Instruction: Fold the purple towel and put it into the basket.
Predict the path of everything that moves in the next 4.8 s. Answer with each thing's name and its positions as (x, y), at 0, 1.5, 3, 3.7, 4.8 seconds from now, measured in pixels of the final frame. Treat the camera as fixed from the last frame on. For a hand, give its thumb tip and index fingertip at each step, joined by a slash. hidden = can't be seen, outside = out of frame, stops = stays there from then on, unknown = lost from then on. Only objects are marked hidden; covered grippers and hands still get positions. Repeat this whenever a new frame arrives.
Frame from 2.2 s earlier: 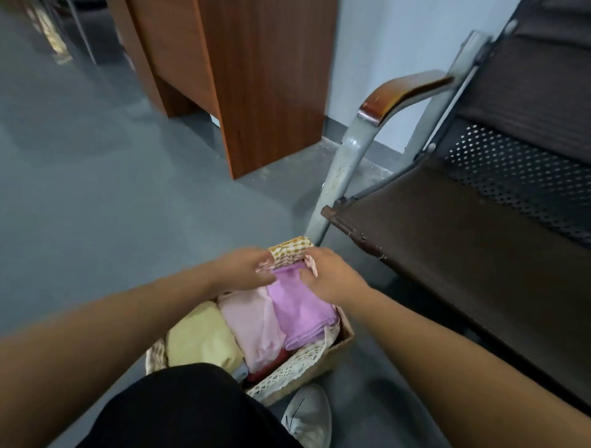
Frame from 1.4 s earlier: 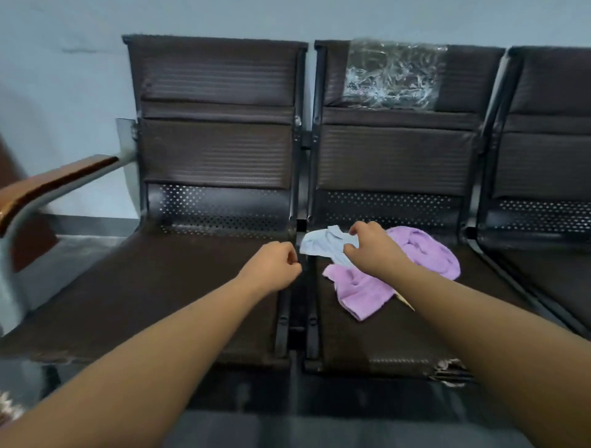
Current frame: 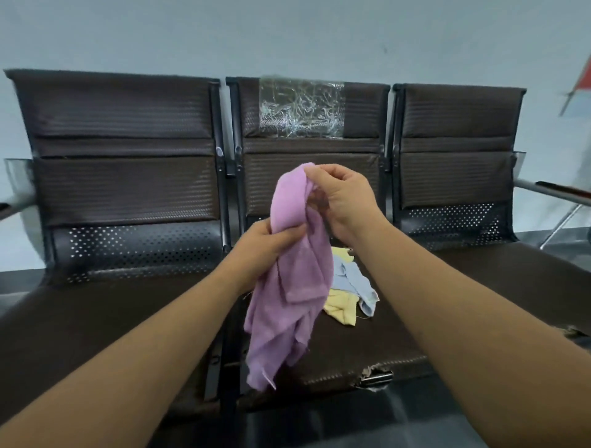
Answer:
purple towel: (291, 272) (113, 360) (85, 346) (68, 333) (10, 320)
left hand: (305, 229)/(303, 230) (90, 291)/(113, 293) (44, 263)/(102, 271) (8, 279)/(32, 275) outside
right hand: (301, 171)/(306, 178) (129, 286)/(143, 293) (103, 285)/(105, 302) (156, 239)/(152, 245) (181, 179)/(193, 169)

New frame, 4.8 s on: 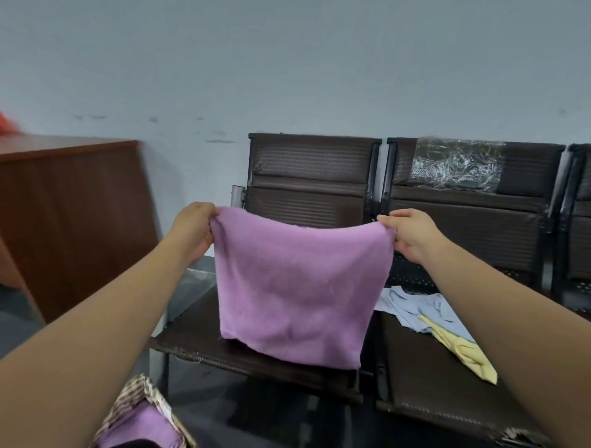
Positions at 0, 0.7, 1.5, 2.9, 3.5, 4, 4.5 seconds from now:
purple towel: (297, 286) (289, 238) (290, 314) (286, 326) (292, 322) (304, 320) (306, 321)
left hand: (213, 215)/(215, 214) (224, 180)/(228, 176) (227, 307)/(227, 307) (240, 314)/(221, 310) (242, 308)/(238, 304) (268, 307)/(266, 304) (275, 319)/(263, 319)
right hand: (376, 221)/(384, 215) (351, 180)/(351, 176) (367, 312)/(363, 309) (280, 320)/(287, 310) (273, 327)/(278, 319) (287, 313)/(290, 319) (284, 314)/(293, 320)

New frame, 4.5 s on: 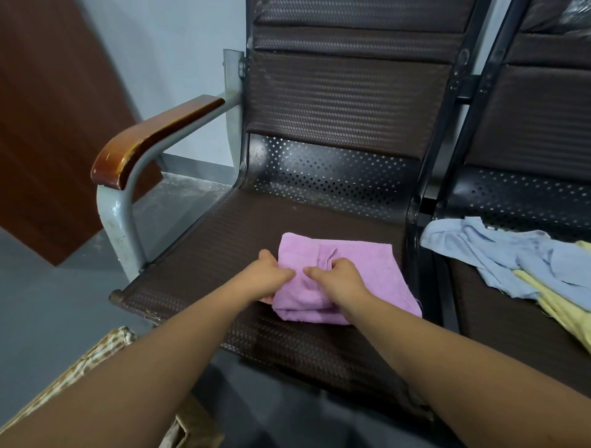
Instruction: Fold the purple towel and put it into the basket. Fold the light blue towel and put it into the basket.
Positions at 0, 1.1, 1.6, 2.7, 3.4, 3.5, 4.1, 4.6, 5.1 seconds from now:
purple towel: (340, 277) (327, 280) (338, 293) (155, 241) outside outside outside outside outside
left hand: (292, 273)/(275, 268) (283, 261)/(282, 267) (330, 248)/(331, 255) (122, 222)/(133, 215) outside outside outside/(55, 443) outside (193, 294)/(184, 265)
right hand: (306, 267)/(320, 274) (305, 279)/(302, 270) (344, 264)/(347, 277) (171, 254)/(184, 251) outside/(73, 435) outside/(90, 445) outside outside/(77, 429) (253, 284)/(280, 253)

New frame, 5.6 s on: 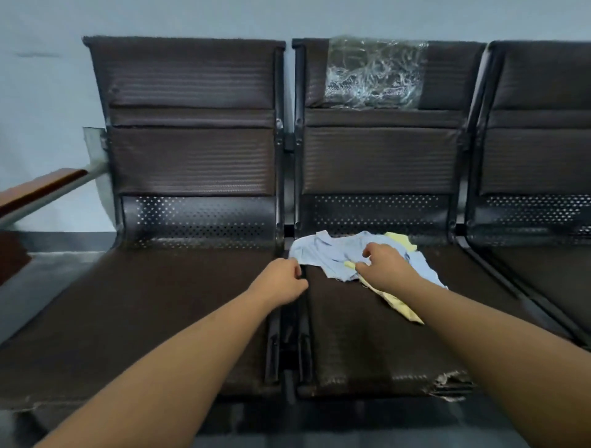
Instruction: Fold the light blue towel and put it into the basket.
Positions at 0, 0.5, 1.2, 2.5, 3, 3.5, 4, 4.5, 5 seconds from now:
light blue towel: (351, 253) (359, 253) (362, 257) (206, 326) (196, 329) (185, 279) (140, 227) (170, 280) (142, 181)
left hand: (303, 280)/(298, 277) (343, 280)/(342, 266) (355, 233)/(360, 232) (113, 256)/(131, 256) (85, 281)/(98, 280) (14, 184)/(22, 183) outside outside/(8, 181) outside
right hand: (359, 263)/(367, 259) (370, 252)/(372, 255) (369, 226)/(375, 229) (261, 251)/(257, 223) (252, 253)/(253, 223) (268, 175)/(264, 168) (266, 132)/(268, 113) (254, 161)/(255, 158) (236, 129)/(235, 127)

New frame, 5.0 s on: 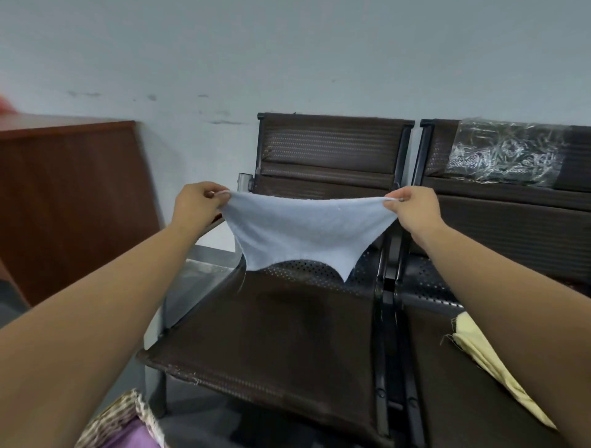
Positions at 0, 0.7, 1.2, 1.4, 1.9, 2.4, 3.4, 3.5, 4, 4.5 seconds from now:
light blue towel: (305, 229) (304, 360) (301, 341) (300, 342) (298, 343) (308, 348) (322, 350) (317, 351) (305, 357) (328, 349)
left hand: (227, 193)/(229, 193) (227, 357)/(228, 362) (241, 298)/(239, 301) (243, 297)/(239, 296) (252, 328)/(237, 324) (274, 311)/(270, 315) (282, 348)/(274, 352) (277, 346)/(270, 350) (291, 324)/(292, 332) (303, 333)/(296, 339)
right hand: (385, 200)/(384, 199) (392, 370)/(391, 368) (368, 311)/(365, 314) (360, 309)/(359, 306) (285, 349)/(294, 331) (290, 343)/(295, 344) (296, 358)/(305, 340) (290, 358)/(300, 338) (312, 309)/(304, 329) (337, 337)/(340, 340)

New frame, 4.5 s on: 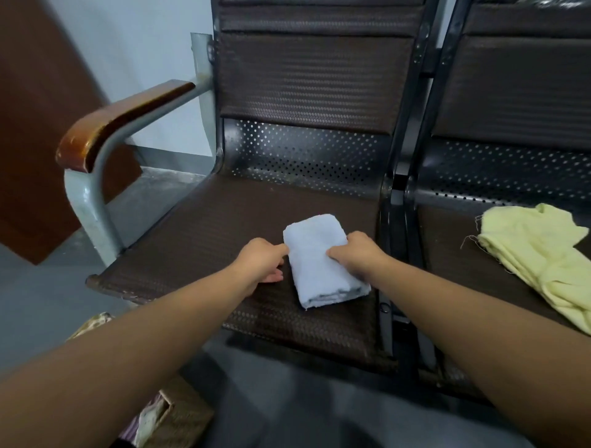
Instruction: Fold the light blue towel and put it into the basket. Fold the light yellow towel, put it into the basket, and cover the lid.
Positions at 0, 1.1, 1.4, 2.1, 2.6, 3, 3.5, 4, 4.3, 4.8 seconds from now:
light blue towel: (321, 260) (82, 264) (52, 356) (103, 392) (118, 396) (118, 396) hidden hidden hidden hidden
light yellow towel: (537, 254) (537, 254) (537, 254) (537, 254) (537, 254) (537, 254) (537, 254) (553, 251) (568, 251) (459, 240)
left hand: (289, 246)/(282, 253) (29, 255)/(44, 237) outside/(1, 354) (80, 395)/(73, 370) (74, 369)/(76, 350) (195, 232)/(196, 226) (509, 275)/(499, 262) (518, 282)/(522, 282) (586, 221)/(570, 232) (443, 125)/(445, 168)
right hand: (332, 247)/(337, 251) (83, 240)/(99, 251) (43, 336)/(73, 337) (94, 408)/(91, 382) (84, 371)/(94, 343) (288, 223)/(295, 197) (590, 294)/outside (585, 272)/(576, 273) outside (574, 174)/(569, 206)

